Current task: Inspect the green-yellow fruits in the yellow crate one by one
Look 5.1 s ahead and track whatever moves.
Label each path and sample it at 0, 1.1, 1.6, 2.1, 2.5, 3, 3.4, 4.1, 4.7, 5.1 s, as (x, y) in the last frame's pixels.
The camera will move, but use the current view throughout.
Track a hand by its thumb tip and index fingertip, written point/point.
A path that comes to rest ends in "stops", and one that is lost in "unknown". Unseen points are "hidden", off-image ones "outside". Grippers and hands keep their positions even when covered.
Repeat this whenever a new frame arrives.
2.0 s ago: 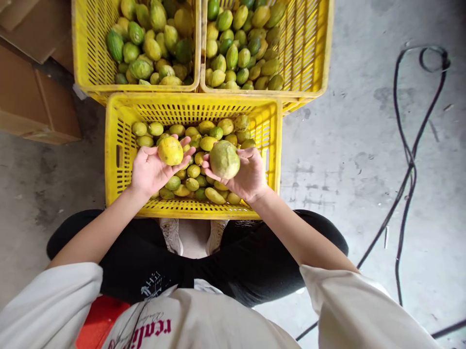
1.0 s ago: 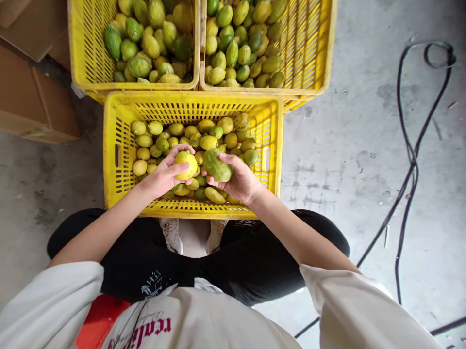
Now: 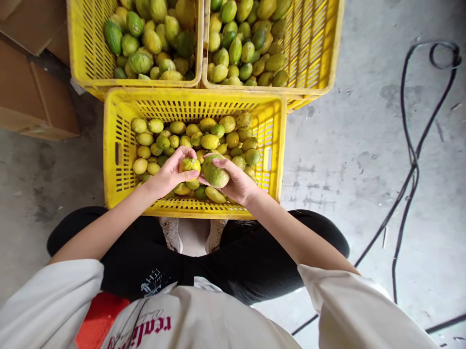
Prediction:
smooth yellow lemon: (190, 168) (189, 172) (189, 166) (188, 165) (193, 177) (191, 172) (194, 175) (189, 171) (191, 175) (186, 169)
large green lemon: (216, 171) (216, 171) (220, 162) (214, 165) (217, 168) (217, 172) (217, 173) (213, 168) (214, 171) (217, 169)
left hand: (203, 173)/(194, 160) (199, 163)/(193, 159) (192, 153)/(194, 151) (183, 152)/(191, 151) (202, 172)/(197, 163) (187, 160)/(189, 156) (199, 174)/(191, 161) (199, 165)/(194, 159) (202, 173)/(193, 163) (184, 157)/(189, 152)
right hand: (208, 159)/(208, 157) (216, 154)/(210, 157) (217, 142)/(212, 152) (221, 150)/(211, 153) (211, 155)/(210, 157) (222, 154)/(210, 159) (215, 159)/(211, 160) (219, 155)/(213, 156) (210, 160)/(207, 160) (221, 156)/(215, 157)

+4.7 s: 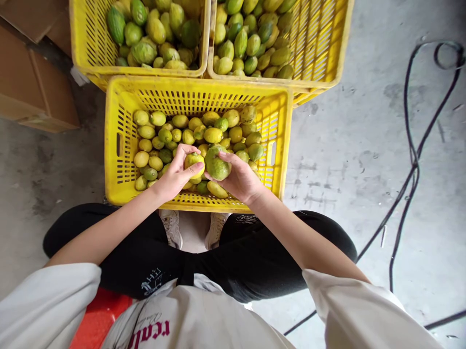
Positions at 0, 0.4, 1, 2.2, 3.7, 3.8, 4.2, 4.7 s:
left hand: (207, 163)/(196, 154) (189, 145)/(193, 141) (204, 167)/(199, 154) (203, 179)/(204, 161) (201, 198)/(211, 187) (203, 171)/(214, 164) (214, 100)/(238, 70) (181, 145)/(185, 129)
right hand: (214, 150)/(211, 151) (226, 146)/(219, 148) (221, 162)/(221, 153) (206, 174)/(213, 155) unknown

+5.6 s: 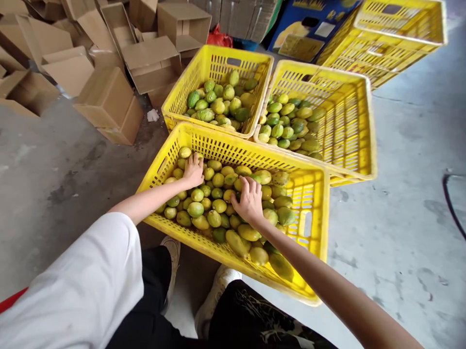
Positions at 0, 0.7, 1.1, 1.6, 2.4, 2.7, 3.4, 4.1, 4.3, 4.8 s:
oval green lemon: hidden (207, 183) (207, 179) (220, 182) hidden hidden hidden hidden hidden hidden
left hand: (202, 176)/(201, 159) (210, 190)/(210, 177) (204, 164)/(214, 180) (208, 180)/(215, 177) (206, 161)/(217, 166) (215, 180)/(217, 171) (205, 182)/(205, 169) (202, 169)/(200, 159) (200, 168)/(197, 160) (202, 171)/(201, 159)
right hand: (233, 193)/(239, 176) (233, 188)/(238, 180) (246, 182)/(240, 179) (241, 182)/(247, 167) (198, 185)/(194, 176) (229, 180)/(224, 170) (228, 175)/(246, 166) (231, 180)/(233, 167) (229, 182)/(227, 168) (225, 175)/(232, 176)

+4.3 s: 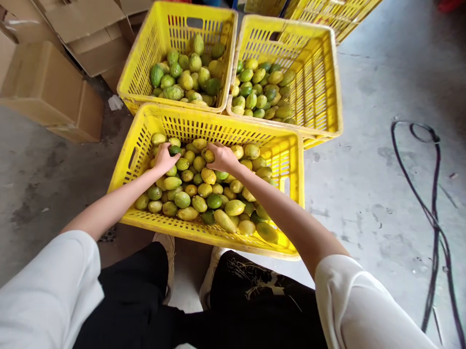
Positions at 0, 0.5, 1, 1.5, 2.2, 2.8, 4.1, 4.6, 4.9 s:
small green and pale yellow lemon: (174, 150) (177, 152) (176, 150) (196, 157) (210, 148) (216, 151) (205, 156) stops
large ridged yellow lemon: (210, 155) (214, 157) (229, 163) (230, 169) (233, 160) (232, 161) (239, 162) (231, 160) (237, 169)
left hand: (178, 155)/(173, 147) (180, 158)/(176, 145) (187, 150)/(183, 145) (192, 146)/(199, 143) (191, 139)/(201, 152) (200, 140)/(207, 155) (196, 148)/(191, 153) (190, 140)/(195, 147) (198, 145)/(192, 152)
right hand: (209, 164)/(206, 150) (203, 157)/(211, 157) (233, 141)/(222, 152) (235, 154)/(223, 158) (245, 149)/(227, 154) (248, 147)/(228, 149) (248, 149)/(235, 150) (242, 152)/(232, 149) (240, 151)/(231, 155)

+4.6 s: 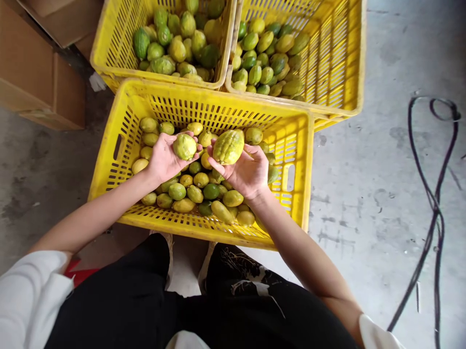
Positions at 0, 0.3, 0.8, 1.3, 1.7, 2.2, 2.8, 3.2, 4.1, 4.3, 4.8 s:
small green and pale yellow lemon: (185, 146) (181, 150) (180, 150) (184, 157) (191, 154) (184, 157) (186, 155) (187, 152) (189, 149) (190, 145) (188, 150)
large ridged yellow lemon: (229, 147) (236, 158) (234, 147) (223, 163) (233, 155) (233, 156) (242, 148) (237, 145) (243, 148) (243, 137) (246, 147)
left hand: (181, 125)/(187, 133) (189, 131)/(184, 140) (188, 128)/(184, 141) (192, 138)/(185, 148) (198, 142)/(194, 146) (198, 146)/(190, 149) (195, 142)/(191, 143) (189, 137)/(191, 142) (190, 133)/(194, 140) (184, 129)/(191, 133) (197, 140)/(195, 140)
right hand: (241, 138)/(231, 135) (239, 136)/(229, 142) (251, 127)/(235, 135) (224, 148)/(224, 149) (231, 139)/(231, 142) (233, 138)/(230, 142) (250, 131)/(244, 137) (253, 132)/(243, 132) (253, 130)/(245, 132) (268, 122)/(257, 123) (248, 130)/(244, 130)

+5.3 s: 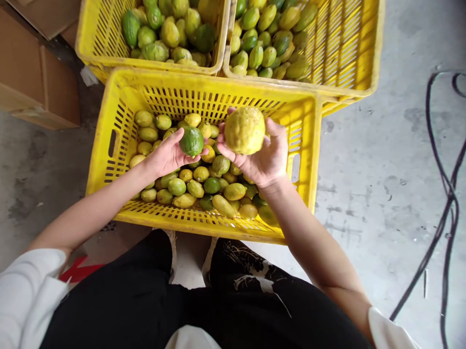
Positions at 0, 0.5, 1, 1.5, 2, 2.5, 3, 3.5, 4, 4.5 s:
small green and pale yellow lemon: (191, 142) (186, 141) (187, 143) (188, 143) (187, 145) (191, 141) (180, 142) (186, 136) (181, 140) (179, 138)
large ridged yellow lemon: (245, 131) (237, 142) (243, 143) (234, 144) (242, 142) (240, 137) (241, 140) (235, 139) (237, 140) (239, 139)
left hand: (185, 123)/(195, 131) (179, 123)/(192, 129) (194, 134)/(190, 134) (185, 127)/(193, 131) (195, 132)/(189, 134) (186, 125)/(190, 131) (184, 122)/(187, 129) (180, 124)/(189, 126) (179, 121)/(187, 128) (179, 118)/(185, 126)
right hand: (260, 110)/(239, 112) (247, 112)/(229, 123) (243, 119)/(241, 124) (246, 125)/(233, 126) (247, 116)/(239, 124) (254, 125)/(240, 122) (247, 121)/(240, 125) (249, 122)/(235, 127) (243, 120)/(237, 127) (244, 121)/(238, 127)

